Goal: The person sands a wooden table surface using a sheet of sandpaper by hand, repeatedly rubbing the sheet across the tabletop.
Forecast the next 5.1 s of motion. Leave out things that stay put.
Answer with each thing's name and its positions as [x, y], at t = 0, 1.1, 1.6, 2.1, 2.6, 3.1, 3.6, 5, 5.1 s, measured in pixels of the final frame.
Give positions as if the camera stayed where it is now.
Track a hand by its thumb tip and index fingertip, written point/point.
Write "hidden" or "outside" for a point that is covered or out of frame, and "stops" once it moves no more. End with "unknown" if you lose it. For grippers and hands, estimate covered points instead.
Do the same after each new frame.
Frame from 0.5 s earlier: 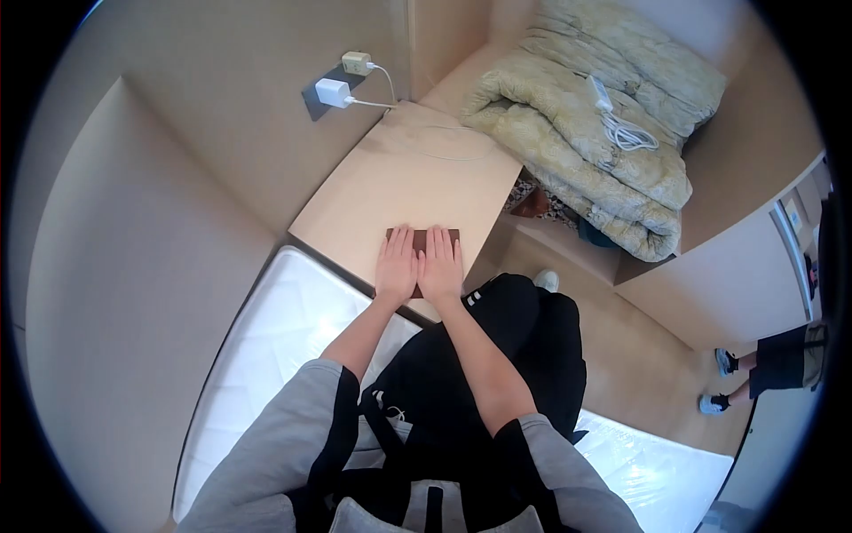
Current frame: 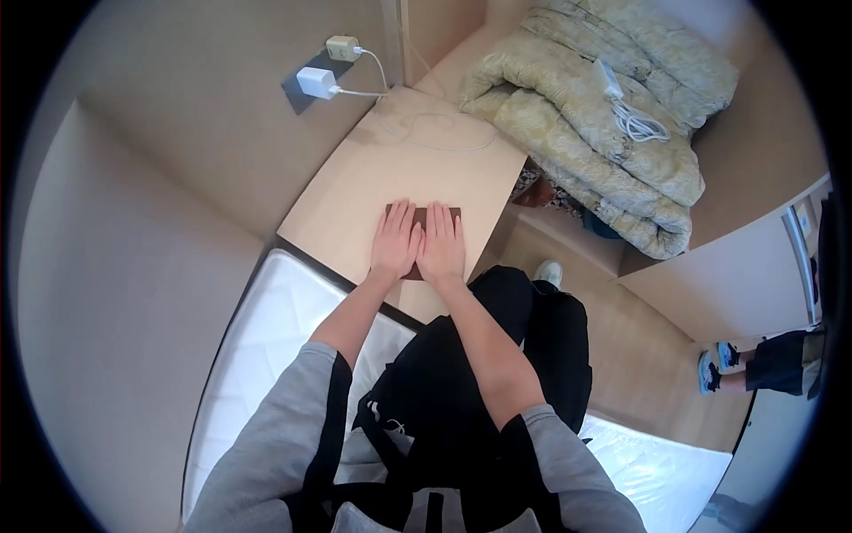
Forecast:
brown sandpaper sheet: [421, 243] [422, 242] [423, 271] [421, 243] [424, 208] [425, 224] [424, 270] [425, 215] [423, 227]
left hand: [415, 228]/[409, 203] [417, 238]/[411, 210] [417, 260]/[411, 231] [416, 230]/[407, 202] [419, 195]/[411, 170] [419, 214]/[410, 187] [420, 258]/[408, 227] [421, 207]/[416, 181] [418, 219]/[416, 196]
right hand: [421, 231]/[434, 205] [423, 232]/[438, 208] [422, 260]/[437, 233] [422, 230]/[434, 204] [427, 195]/[438, 172] [427, 215]/[441, 190] [426, 258]/[440, 232] [429, 207]/[443, 186] [426, 221]/[439, 197]

